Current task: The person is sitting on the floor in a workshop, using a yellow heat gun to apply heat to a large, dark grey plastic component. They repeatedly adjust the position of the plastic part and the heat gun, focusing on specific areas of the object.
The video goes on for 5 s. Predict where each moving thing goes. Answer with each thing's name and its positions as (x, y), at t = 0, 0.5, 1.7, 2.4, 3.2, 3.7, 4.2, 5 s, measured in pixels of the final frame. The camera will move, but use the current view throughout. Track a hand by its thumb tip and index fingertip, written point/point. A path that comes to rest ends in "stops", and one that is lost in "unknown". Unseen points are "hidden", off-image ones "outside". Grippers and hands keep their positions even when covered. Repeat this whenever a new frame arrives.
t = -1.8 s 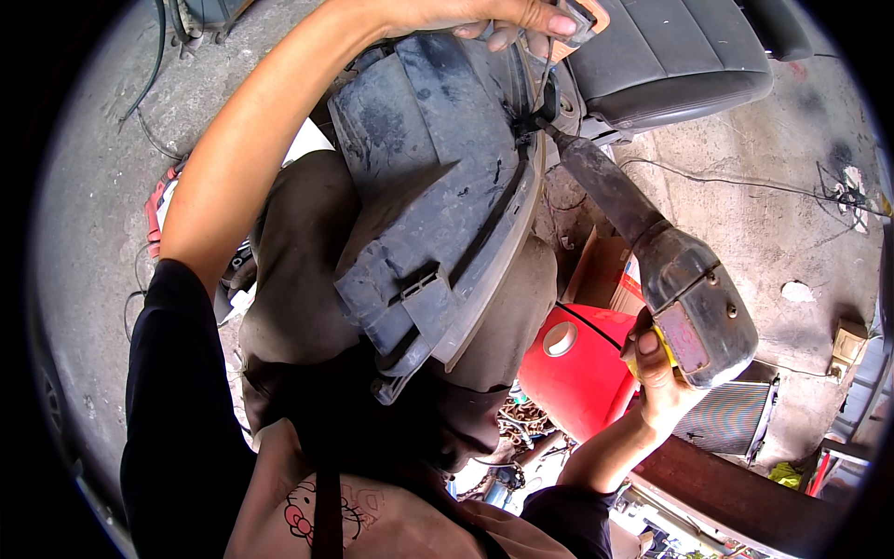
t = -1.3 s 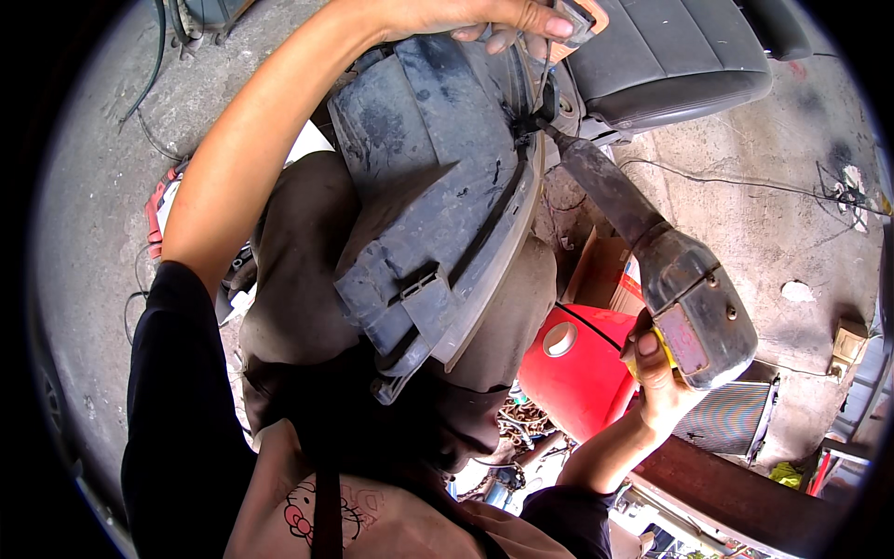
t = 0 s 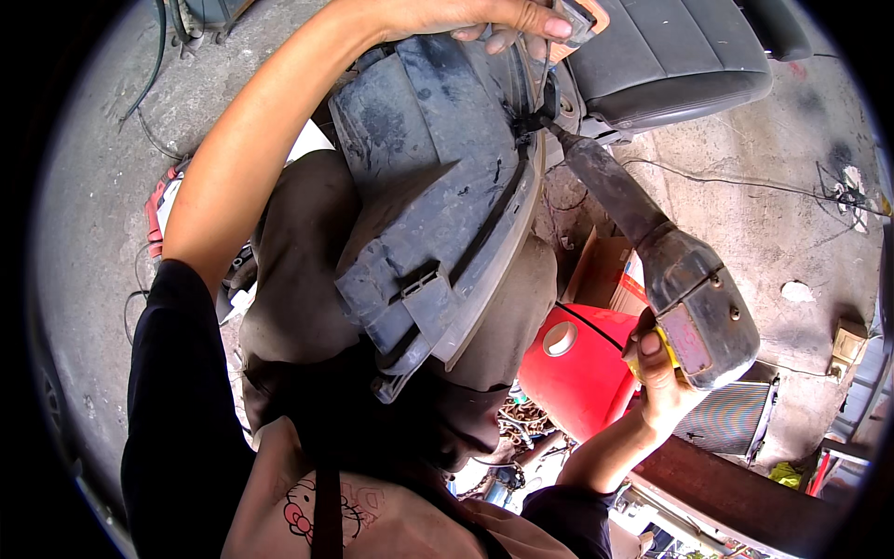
thin plastic welding rod: (548, 59) (550, 60) (550, 60) (550, 62) (549, 62) (550, 63) (551, 60) (508, 3)
left hand: (561, 30)/(543, 42) (563, 31)/(544, 41) (564, 34)/(547, 43) (564, 35)/(545, 45) (560, 38)/(542, 45) (563, 39)/(543, 46) (563, 42)/(551, 47) outside
right hand: (646, 355)/(676, 298) (645, 348)/(691, 295) (641, 343)/(690, 297) (644, 341)/(689, 299) (640, 350)/(687, 301) (646, 346)/(690, 303) (656, 344)/(691, 305) (817, 430)/(865, 348)

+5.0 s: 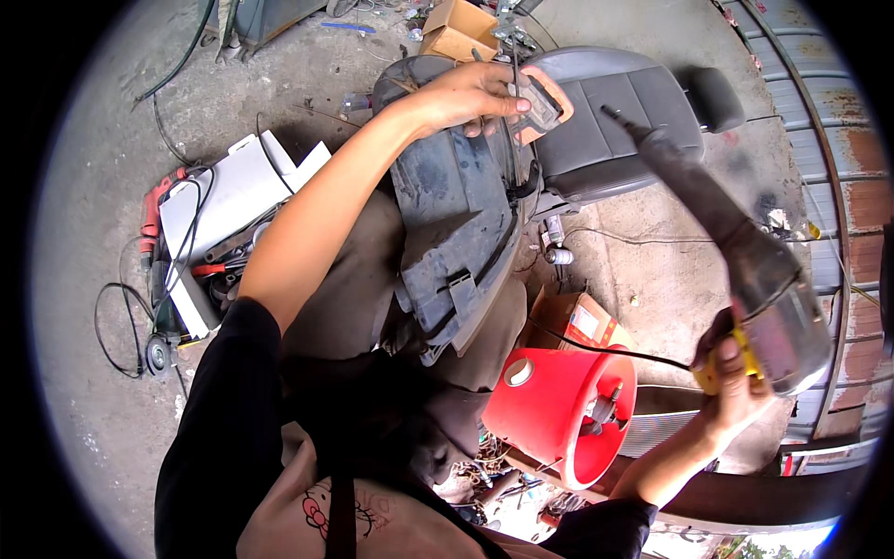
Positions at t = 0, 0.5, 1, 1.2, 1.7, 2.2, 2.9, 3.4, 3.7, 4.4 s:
yellow heat gun with metal barrel: (761, 279) (528, 301) (523, 292) (521, 291) (522, 294) (523, 295) (523, 299) (521, 294) (521, 297) (537, 310)
thin plastic welding rod: (517, 112) (541, 119) (546, 131) (535, 128) (533, 130) (527, 126) (519, 122) (520, 123) (517, 121) (509, 105)
left hand: (528, 107)/(532, 91) (558, 118)/(546, 125) (558, 139)/(546, 139) (548, 142)/(536, 142) (547, 139)/(531, 144) (539, 135)/(528, 137) (530, 127)/(514, 134) (533, 126)/(522, 129) (528, 124)/(516, 127) (511, 90)/(500, 97)
right hand: (718, 342)/(749, 300) (532, 359)/(560, 308) (522, 339)/(557, 291) (524, 342)/(556, 290) (526, 343)/(559, 290) (524, 343)/(559, 292) (524, 347)/(562, 293) (527, 339)/(561, 287) (526, 342)/(558, 293) (535, 356)/(567, 309)

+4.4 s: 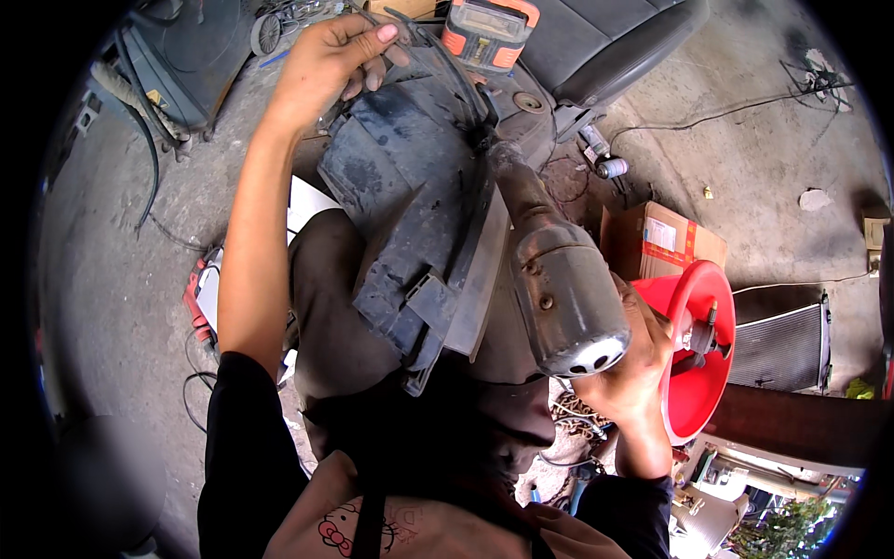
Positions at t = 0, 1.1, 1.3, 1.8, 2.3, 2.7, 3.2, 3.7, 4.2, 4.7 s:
yellow heat gun with metal barrel: (559, 277) (659, 252) (669, 239) (655, 227) (639, 219) stops
thin plastic welding rod: (412, 42) (463, 58) (480, 62) (488, 69) (500, 78) (508, 71) (508, 74) (508, 75) (510, 85) (508, 89)
left hand: (395, 26)/(401, 40) (477, 46)/(457, 56) (506, 50)/(465, 66) (512, 61)/(490, 67) (524, 70)/(503, 74) (539, 49)/(506, 62) (541, 57)/(513, 68) (543, 54)/(507, 66) (550, 65)/(514, 73) (547, 66)/(517, 77)
right hand: (576, 336)/(598, 265) (642, 309)/(660, 274) (664, 294)/(663, 261) (653, 279)/(650, 246) (636, 270)/(630, 245) (639, 268)/(630, 248) (638, 268)/(630, 244) (645, 262)/(630, 238) stops

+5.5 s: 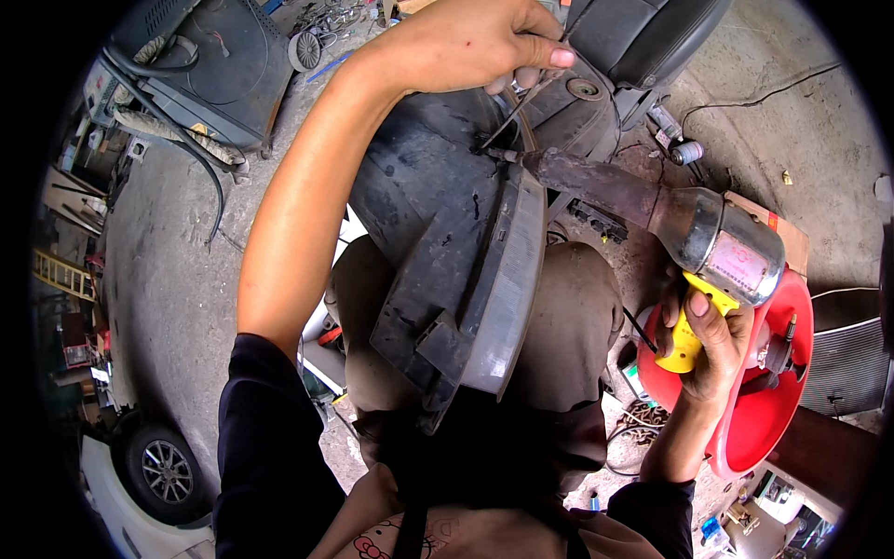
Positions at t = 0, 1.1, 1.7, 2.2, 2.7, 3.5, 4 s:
thin plastic welding rod: (528, 92) (528, 93) (525, 94) (519, 92) (518, 89) (511, 83) (503, 84)
left hand: (569, 59)/(542, 81) (563, 59)/(538, 81) (559, 56)/(541, 75) (546, 54)/(536, 70) (540, 52)/(529, 71) (523, 51)/(526, 63) (510, 46)/(513, 61)

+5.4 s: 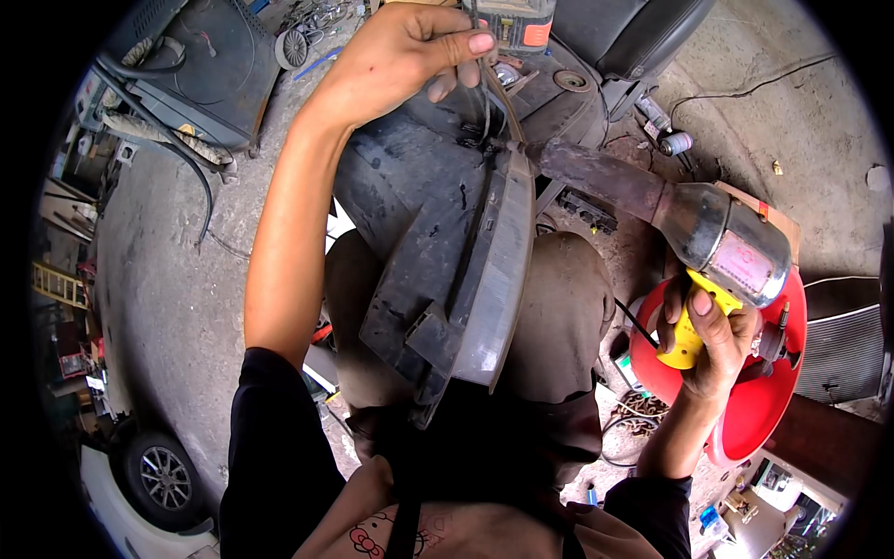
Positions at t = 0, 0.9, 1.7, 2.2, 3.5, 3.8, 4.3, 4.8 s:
thin plastic welding rod: (482, 75) (464, 80) (444, 86) (428, 91) (448, 95) (453, 92) stops
left hand: (489, 38)/(486, 57) (467, 43)/(469, 59) (448, 52)/(449, 67) (430, 58)/(433, 72) (442, 54)/(445, 73) (446, 50)/(452, 68) stops
right hand: (704, 294)/(689, 257) (701, 298)/(696, 253) (703, 300)/(701, 252) (705, 301)/(703, 257) (708, 305)/(714, 253) stops

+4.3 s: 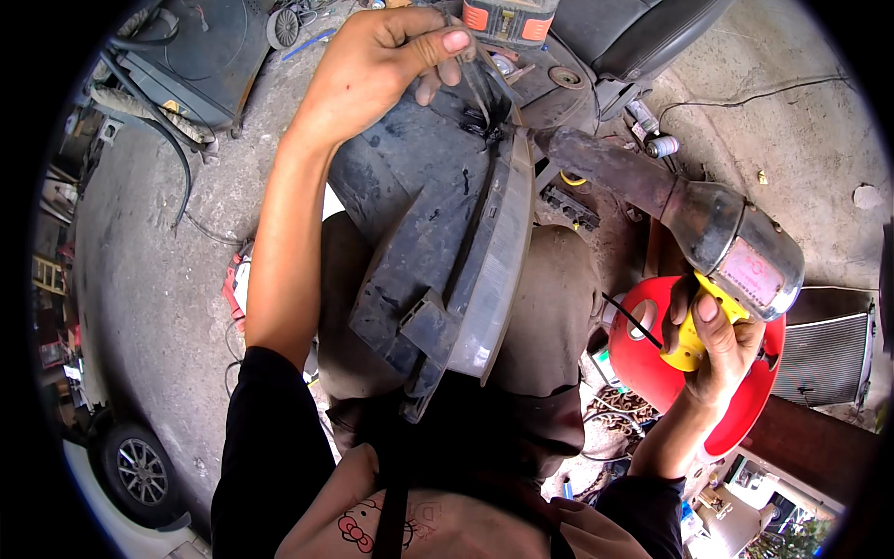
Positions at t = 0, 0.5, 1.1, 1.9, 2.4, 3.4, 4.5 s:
thin plastic welding rod: (465, 75) (468, 76) (474, 75) (477, 76) stops

